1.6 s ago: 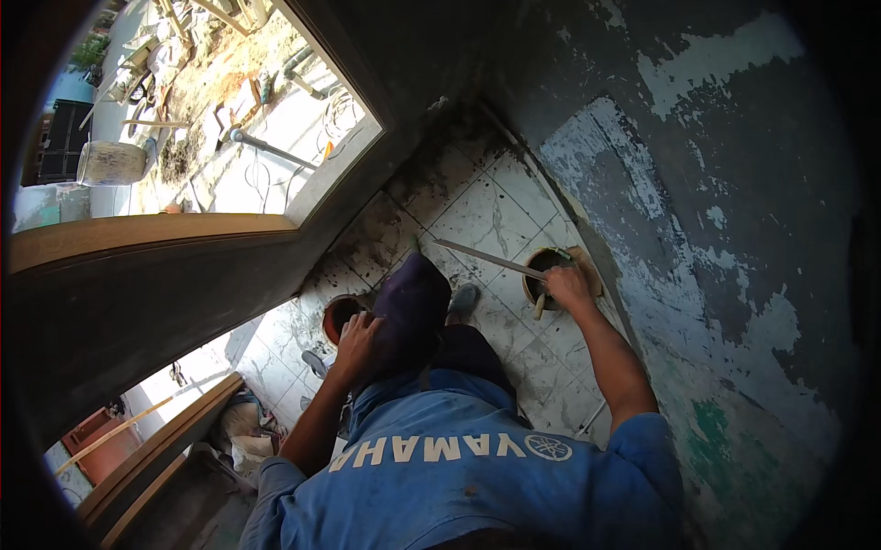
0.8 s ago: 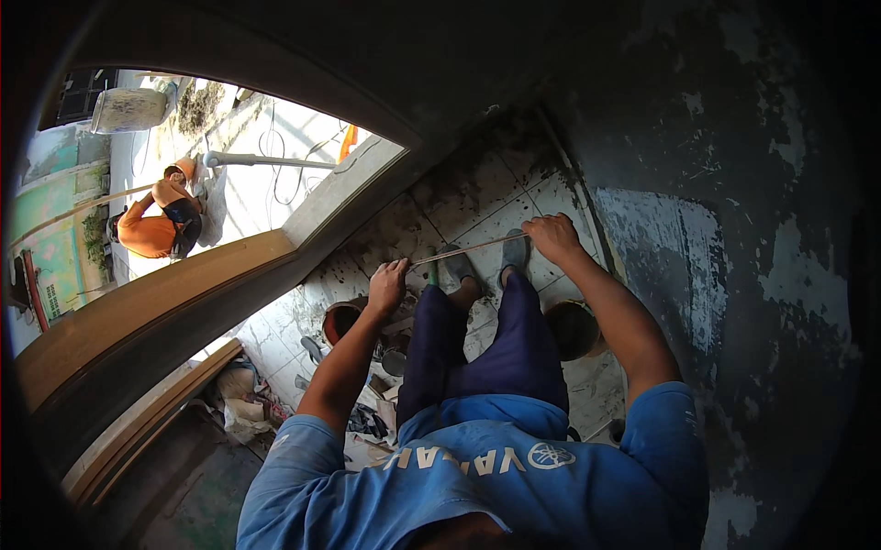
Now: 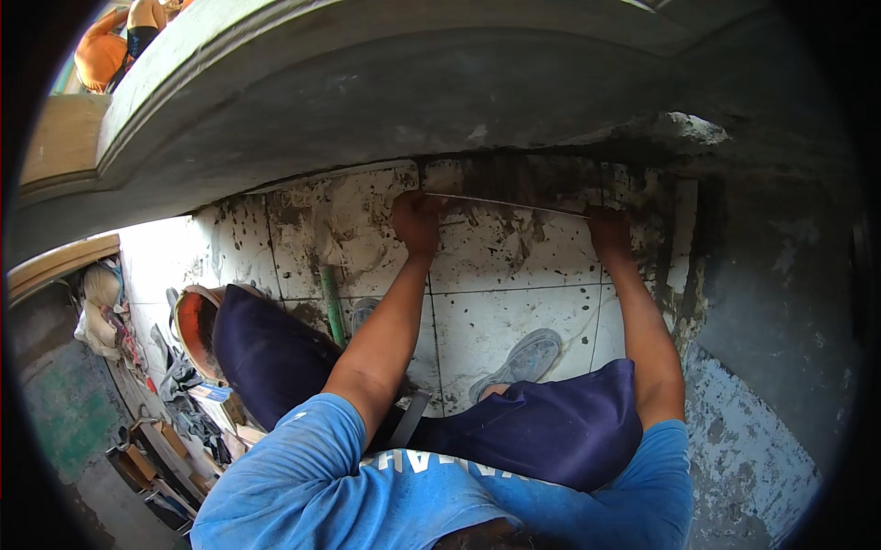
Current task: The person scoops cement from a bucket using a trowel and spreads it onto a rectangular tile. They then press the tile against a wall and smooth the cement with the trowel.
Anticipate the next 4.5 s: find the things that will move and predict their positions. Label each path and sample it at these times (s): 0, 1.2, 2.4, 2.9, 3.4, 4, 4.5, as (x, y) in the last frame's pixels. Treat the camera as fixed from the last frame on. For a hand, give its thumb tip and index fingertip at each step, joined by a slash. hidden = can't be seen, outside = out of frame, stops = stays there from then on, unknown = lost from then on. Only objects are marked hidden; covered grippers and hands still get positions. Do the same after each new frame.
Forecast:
long rectangular tile strip: (507, 203) (511, 160) (529, 156) stops
left hand: (443, 200)/(424, 193) (446, 154)/(434, 159) (436, 158)/(426, 153) (440, 160)/(428, 152) (444, 157)/(432, 151) (437, 159)/(421, 153) (435, 158)/(419, 150)
right hand: (592, 221)/(588, 216) (585, 169)/(596, 156) (569, 161)/(604, 158) (572, 162)/(608, 156) (575, 161)/(612, 156) (583, 159)/(602, 157) (578, 159)/(602, 157)

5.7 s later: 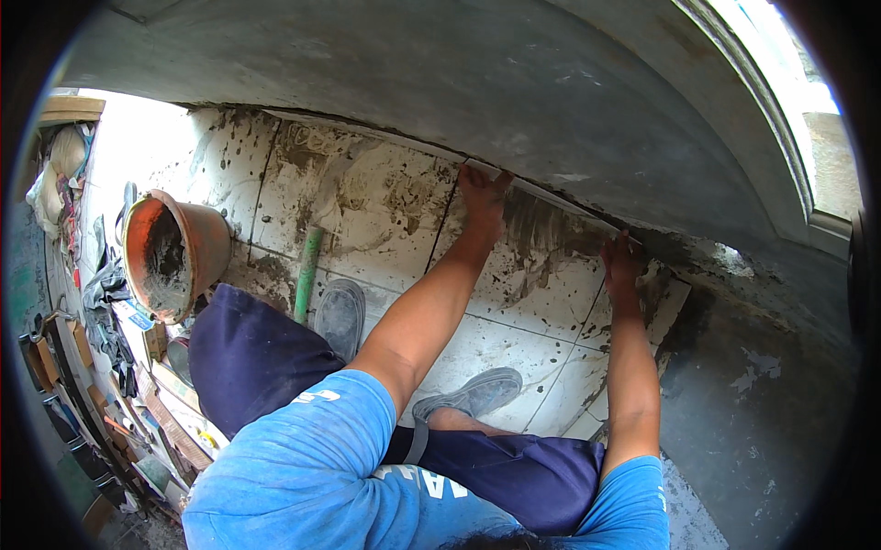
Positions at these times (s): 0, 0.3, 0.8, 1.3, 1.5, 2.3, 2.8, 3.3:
long rectangular tile strip: (553, 199) (558, 201) (551, 197) (554, 218) (543, 241) (497, 313) (512, 306) (512, 311)
left hand: (509, 172)/(466, 161) (510, 174)/(468, 161) (504, 180)/(462, 160) (500, 204)/(480, 181) (474, 219)/(460, 206) (443, 248)/(420, 256) (429, 198)/(427, 193) (281, 252)/(298, 216)
right hand: (617, 232)/(628, 230) (623, 233)/(632, 239) (625, 234)/(629, 234) (623, 253)/(622, 242) (610, 285)/(616, 277) (543, 362)/(560, 364) (570, 355)/(579, 362) (570, 312)/(575, 317)

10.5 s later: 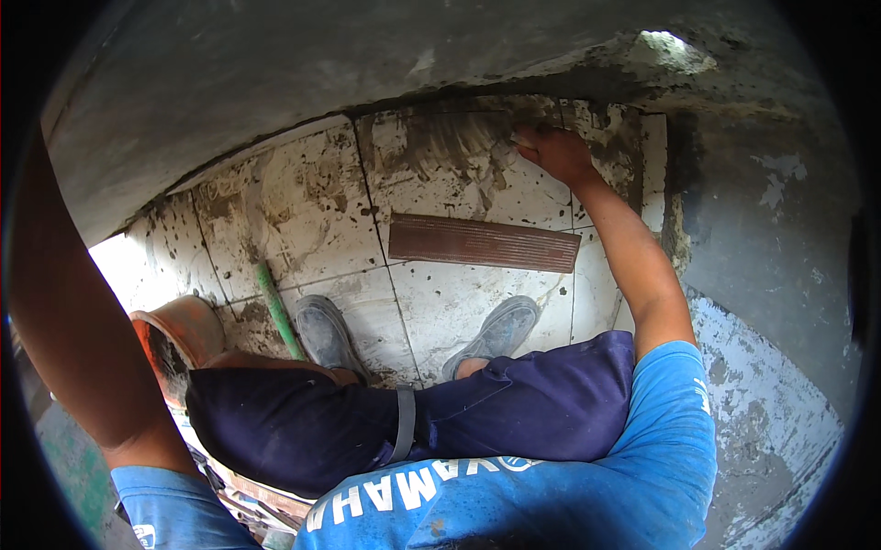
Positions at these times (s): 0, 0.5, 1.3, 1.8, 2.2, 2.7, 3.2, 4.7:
long rectangular tile strip: (483, 243) (483, 243) (483, 243) (485, 240) (487, 198) (458, 109) (462, 102) (470, 97)
pointed trowel with wooden handle: (507, 126) (589, 122) (594, 288) (603, 291) stops
right hand: (520, 150)/(519, 130) (605, 146)/(606, 129) (580, 323)/(580, 323) (556, 262)/(569, 260) (580, 218)/(585, 222) (560, 105)/(566, 107) (547, 98)/(570, 95) (531, 100)/(559, 99)

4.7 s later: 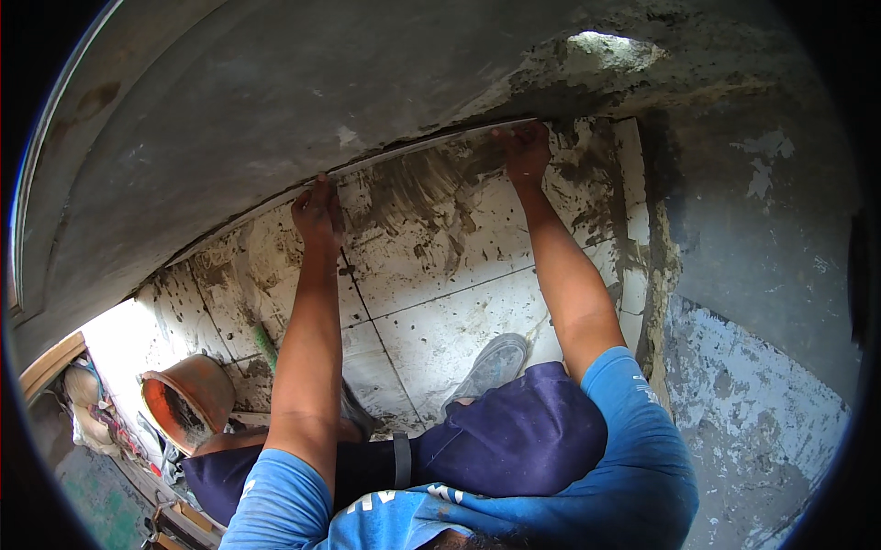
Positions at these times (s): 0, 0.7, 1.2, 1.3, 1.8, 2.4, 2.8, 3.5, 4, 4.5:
long rectangular tile strip: (429, 142) (422, 147) (426, 144) (426, 143) (412, 138) (413, 142) (425, 142) (417, 148) (423, 145) (431, 145)
left hand: (318, 177)/(318, 185) (322, 188)/(316, 189) (323, 179)/(321, 185) (319, 180)/(318, 185) (294, 179)/(299, 176) (301, 179)/(305, 182) (315, 181)/(313, 190) (339, 183)/(328, 190) stops
right hand: (493, 132)/(524, 124) (507, 131)/(532, 123) (508, 129)/(532, 123) (505, 129)/(529, 122) (452, 126)/(488, 127) (455, 125)/(490, 127) (484, 128)/(517, 126) (514, 128)/(536, 123) (515, 128)/(538, 123) (510, 127)/(530, 123)

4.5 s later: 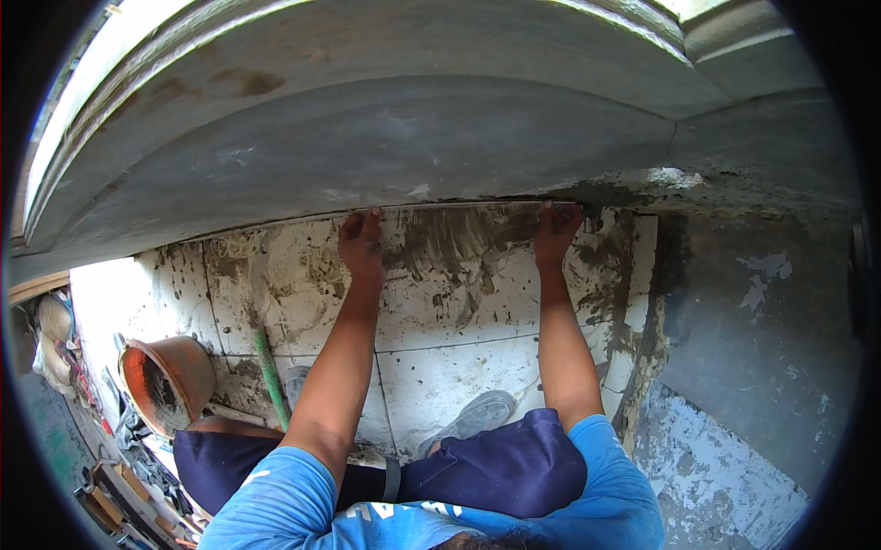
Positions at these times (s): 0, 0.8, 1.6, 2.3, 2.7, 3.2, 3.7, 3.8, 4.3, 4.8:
long rectangular tile strip: (475, 205) (473, 203) (465, 198) (456, 193) (461, 210) (446, 306) (357, 344) (351, 346) (346, 349) (342, 344)
left hand: (374, 210)/(364, 215) (376, 208)/(365, 213) (382, 201)/(369, 208) (378, 197)/(371, 207) (363, 223)/(367, 218) (360, 328)/(359, 333) (286, 387)/(287, 390) (291, 391)/(294, 391) (298, 391)/(303, 388) (287, 385)/(289, 396)
right hand: (546, 203)/(564, 202) (546, 202)/(564, 202) (549, 195)/(568, 195) (551, 193)/(571, 192) (547, 204)/(561, 198) (536, 305)/(554, 292) (467, 316)/(476, 295) (448, 312)/(455, 292) (424, 314)/(440, 289) (554, 438)/(582, 413)

